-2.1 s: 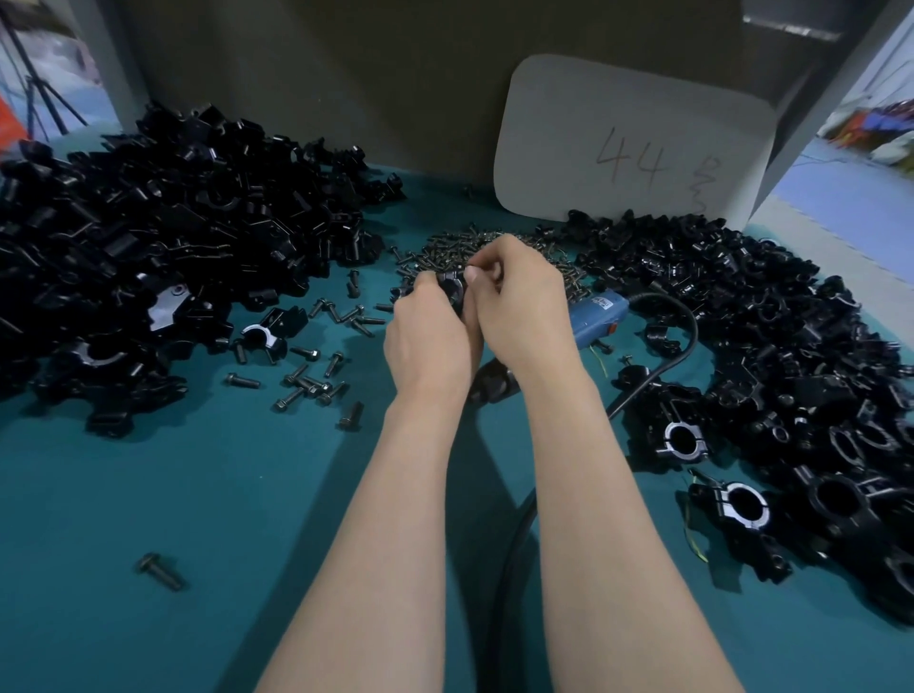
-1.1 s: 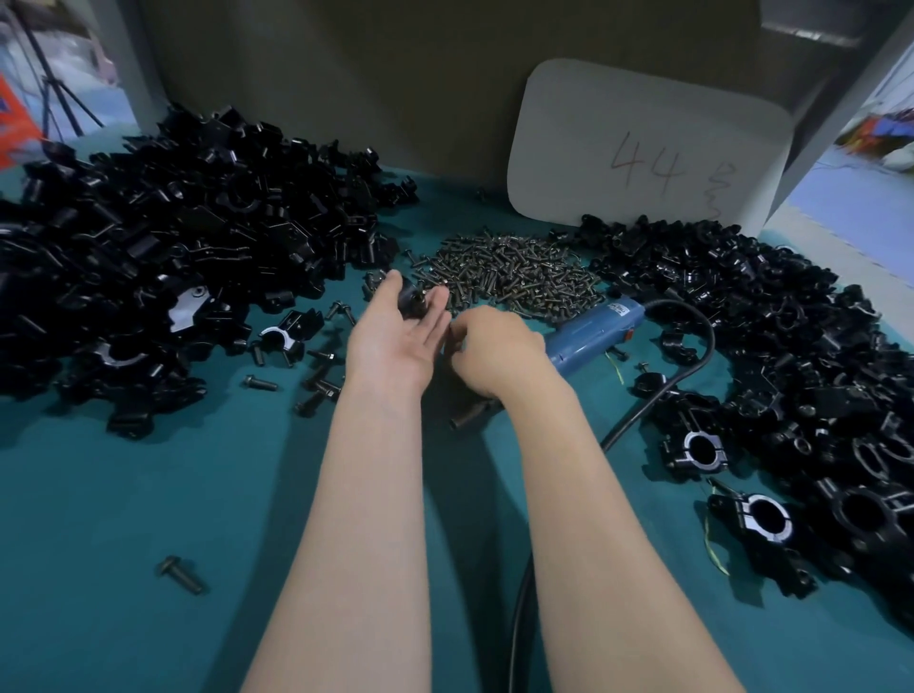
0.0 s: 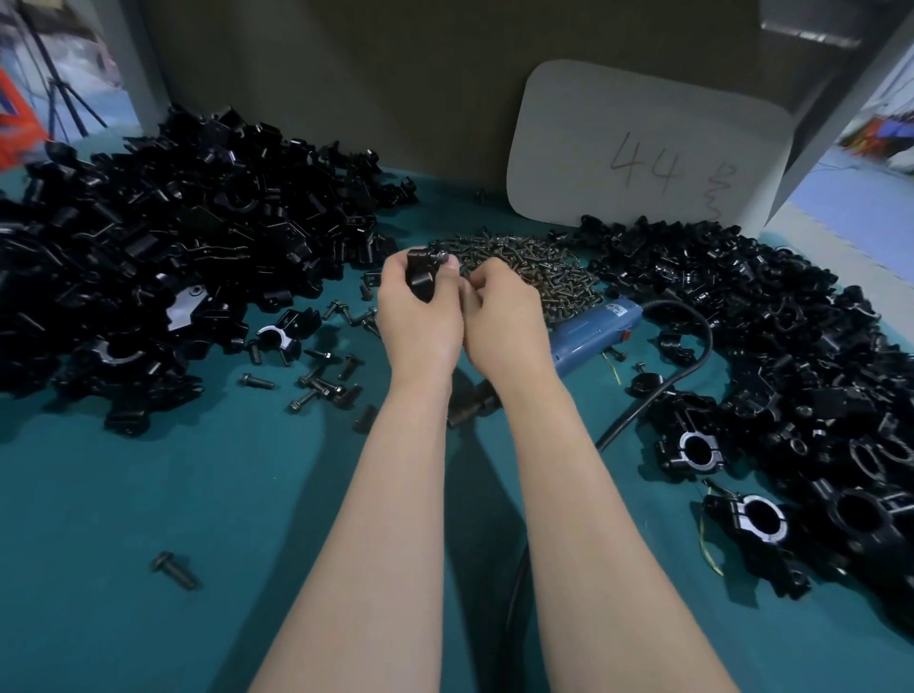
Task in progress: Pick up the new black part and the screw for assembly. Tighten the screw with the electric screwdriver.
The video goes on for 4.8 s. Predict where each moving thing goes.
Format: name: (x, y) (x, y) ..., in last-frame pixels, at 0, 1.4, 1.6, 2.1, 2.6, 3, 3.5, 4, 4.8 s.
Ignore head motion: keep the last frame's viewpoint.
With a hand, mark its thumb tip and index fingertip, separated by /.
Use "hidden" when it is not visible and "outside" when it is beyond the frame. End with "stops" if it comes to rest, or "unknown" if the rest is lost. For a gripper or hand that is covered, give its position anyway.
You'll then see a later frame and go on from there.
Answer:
black ring clamp assembly: (424, 272) (411, 272) (411, 276) (415, 280) (421, 283) (415, 281) (416, 278) (435, 283) (403, 284)
blue corded electric screwdriver: (566, 347) (566, 347) (566, 347) (566, 347) (566, 347) (566, 347) (566, 347) (573, 333) (603, 303)
left hand: (447, 255)/(438, 254) (434, 261)/(426, 260) (433, 262)/(423, 265) (439, 267)/(428, 270) (446, 271)/(434, 269) (438, 263)/(424, 265) (437, 260)/(438, 270) (445, 259)/(440, 268) (427, 273)/(413, 279)
right hand: (460, 270)/(462, 293) (446, 282)/(463, 321) (445, 280)/(448, 301) (450, 283)/(462, 316) (456, 293)/(458, 319) (457, 289)/(453, 297) (512, 253)/(508, 299) (561, 310)/(619, 309) (658, 240)/(638, 269)

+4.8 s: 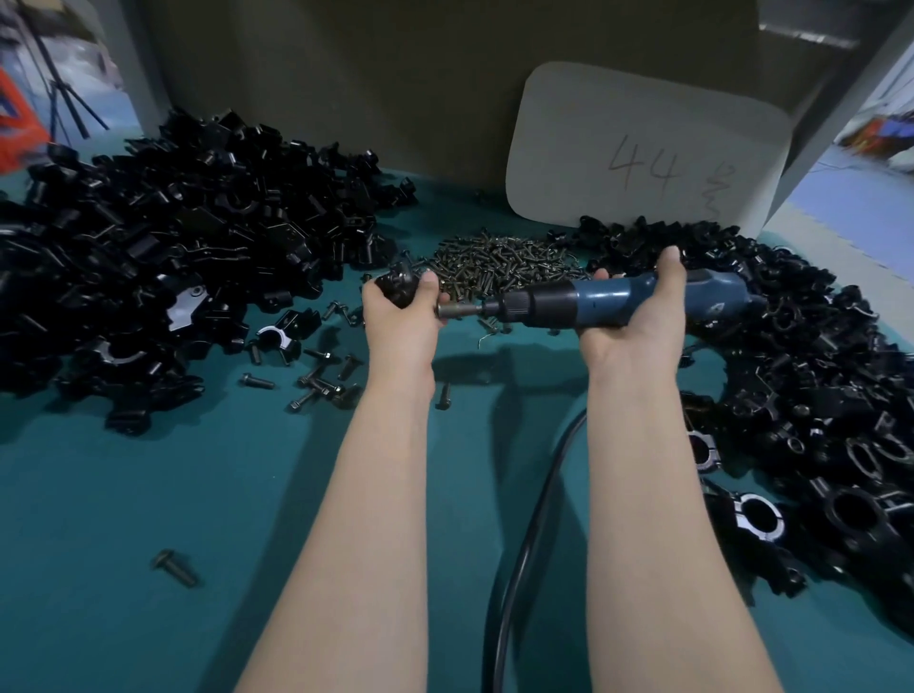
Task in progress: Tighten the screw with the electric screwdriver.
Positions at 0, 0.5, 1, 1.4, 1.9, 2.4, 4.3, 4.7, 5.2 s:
black ring clamp assembly: (401, 284) (415, 296) (421, 301) (420, 302) (417, 306) (418, 305) (421, 301) (412, 295) (388, 295)
blue corded electric screwdriver: (600, 303) (602, 304) (604, 305) (608, 298) (610, 289) (613, 279) (632, 278) (623, 269) (617, 256)
left hand: (425, 273)/(411, 279) (428, 291)/(417, 296) (435, 306)/(427, 302) (438, 298)/(426, 300) (434, 304)/(426, 308) (442, 304)/(428, 311) (418, 278)/(418, 293) (421, 285)/(421, 293) (408, 281)/(413, 293)

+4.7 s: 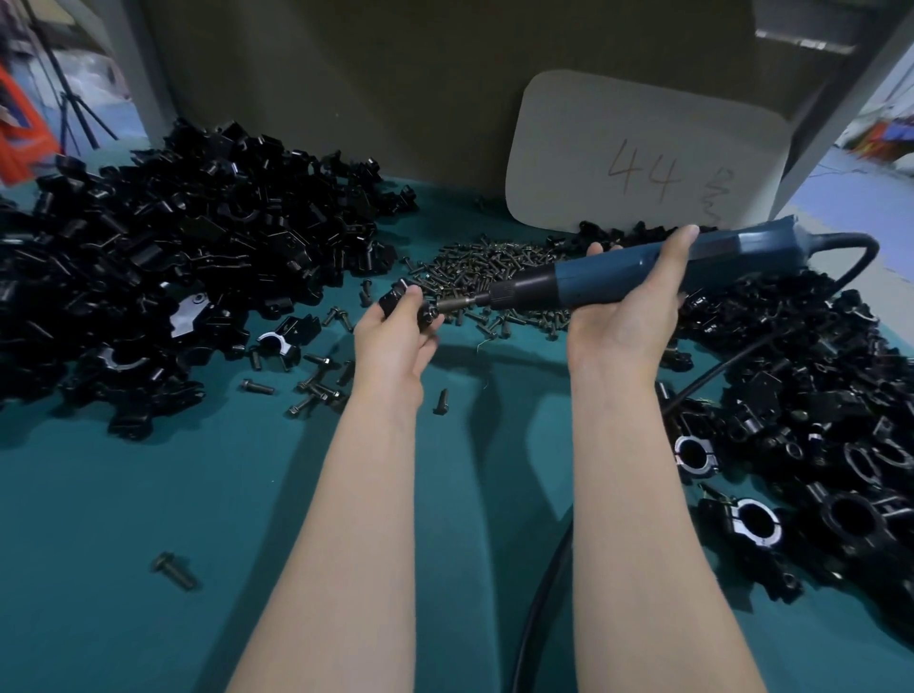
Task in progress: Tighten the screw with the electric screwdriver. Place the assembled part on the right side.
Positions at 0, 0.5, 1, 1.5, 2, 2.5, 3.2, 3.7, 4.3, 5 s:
black ring clamp assembly: (410, 302) (386, 301) (392, 309) (390, 307) (387, 306) (440, 341) (450, 283) (493, 276) hidden hidden
blue corded electric screwdriver: (617, 274) (610, 262) (612, 243) (608, 239) (605, 231) (604, 261) (530, 347) stops
left hand: (419, 291)/(419, 299) (406, 287)/(411, 299) (409, 291)/(415, 305) (404, 293)/(408, 307) (400, 291)/(407, 304) (423, 313)/(432, 316) (430, 293)/(438, 277) (458, 276)/(476, 271) (806, 381)/(789, 389) (390, 268)/(399, 255)
right hand: (678, 227)/(661, 251) (656, 228)/(652, 237) (623, 213)/(639, 218) (609, 208)/(640, 215) (608, 203)/(636, 196) (670, 191)/(605, 209) (514, 316)/(574, 310) (500, 289)/(504, 289) (879, 430)/(868, 406) (447, 285)/(437, 275)

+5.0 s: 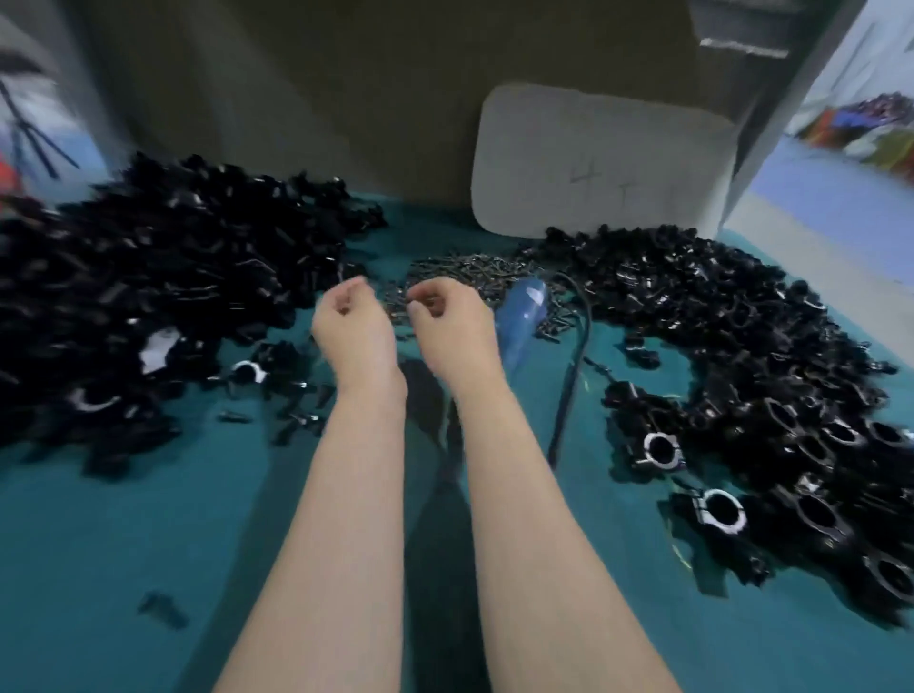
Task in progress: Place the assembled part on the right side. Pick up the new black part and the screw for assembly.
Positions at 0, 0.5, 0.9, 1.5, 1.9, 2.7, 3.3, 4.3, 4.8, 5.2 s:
black clamp body: hidden (275, 295) (365, 272) (568, 300) (549, 296) (444, 304) (451, 307) (468, 288) stops
black half-ring clamp cap: hidden hidden hidden (634, 328) (624, 303) (482, 294) (471, 298) (486, 288) stops
left hand: (359, 290)/(367, 277) (241, 296)/(240, 284) (358, 253)/(345, 232) (580, 288)/(563, 286) (569, 287)/(518, 260) (440, 302)/(443, 281) (451, 319)/(477, 293) (469, 286)/(487, 280) (486, 291)/(472, 263) (482, 292)/(466, 264)
right hand: (416, 303)/(406, 293) (269, 311)/(250, 279) (394, 265)/(382, 256) (628, 347)/(626, 328) (624, 280)/(615, 293) (492, 294)/(496, 268) (467, 304)/(457, 276) (494, 286)/(490, 287) (495, 290)/(489, 292) (490, 291)/(484, 294)

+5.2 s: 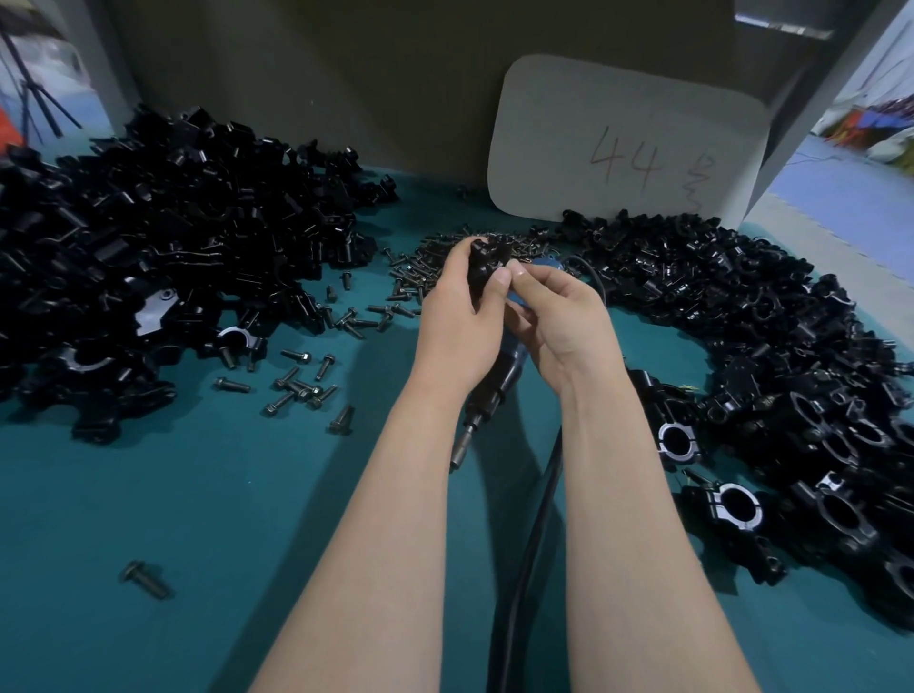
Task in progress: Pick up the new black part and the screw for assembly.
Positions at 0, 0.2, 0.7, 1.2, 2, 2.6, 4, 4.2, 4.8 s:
black clamp body: (484, 267) (480, 268) (406, 279) (402, 284) (408, 278) (446, 287) (465, 274) (466, 275) (438, 282)
black half-ring clamp cap: (498, 257) (496, 258) (416, 286) (414, 292) (428, 289) (456, 282) (479, 254) (478, 253) (446, 271)
small metal screw: hidden hidden hidden hidden hidden (481, 286) hidden hidden (486, 256)
left hand: (497, 267)/(482, 237) (495, 267)/(487, 246) (396, 268)/(407, 276) (398, 277)/(407, 284) (413, 273)/(425, 273) (461, 272)/(435, 258) (484, 288)/(485, 245) (485, 285)/(489, 242) (460, 267)/(461, 278)
right hand: (506, 266)/(500, 269) (504, 267)/(497, 271) (482, 296)/(470, 287) (466, 320)/(463, 311) (465, 317)/(462, 319) (494, 273)/(472, 286) (466, 264)/(463, 268) (466, 263)/(465, 266) (493, 249)/(489, 242)

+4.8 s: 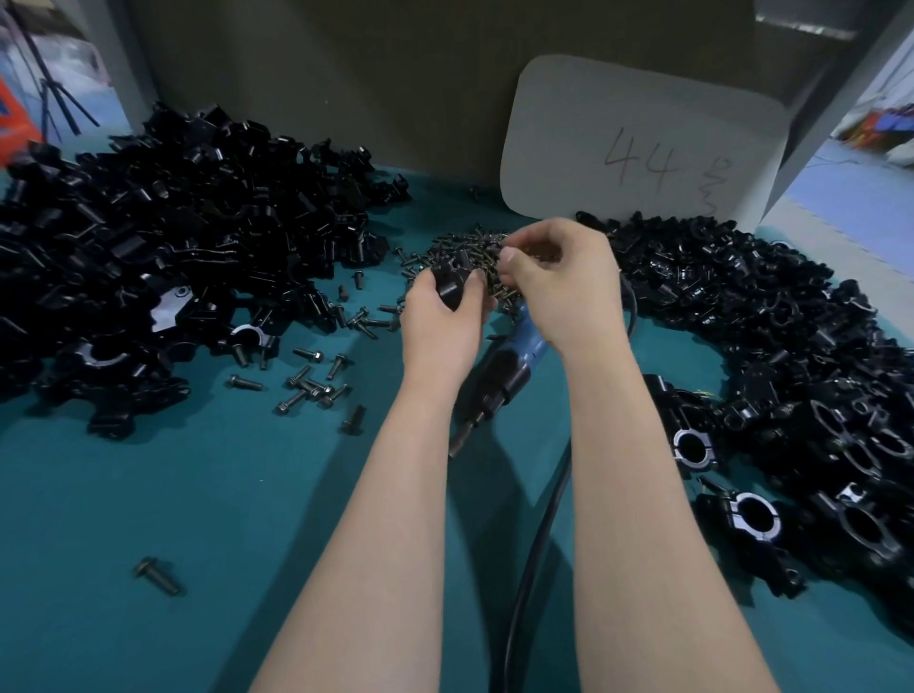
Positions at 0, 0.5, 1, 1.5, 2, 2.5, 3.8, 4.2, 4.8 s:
black clamp body: (451, 283) (466, 289) (459, 294) (461, 298) (460, 293) (317, 273) (434, 272) stops
black half-ring clamp cap: (460, 272) (472, 281) (465, 287) (467, 291) (466, 288) hidden (448, 263) stops
small metal screw: (501, 257) (481, 271) (472, 275) (475, 282) (474, 284) hidden hidden hidden hidden
left hand: (474, 268)/(475, 279) (487, 272)/(461, 293) (487, 277)/(474, 305) (488, 282)/(459, 298) (476, 290)/(452, 299) (339, 254)/(335, 258) (461, 259)/(453, 252) stops
right hand: (509, 250)/(505, 243) (491, 264)/(484, 266) (484, 264)/(475, 262) (482, 267)/(486, 280) (479, 265)/(487, 302) (388, 323)/(379, 311) (473, 275)/(464, 283) (477, 267)/(477, 307) (478, 282)/(470, 292)

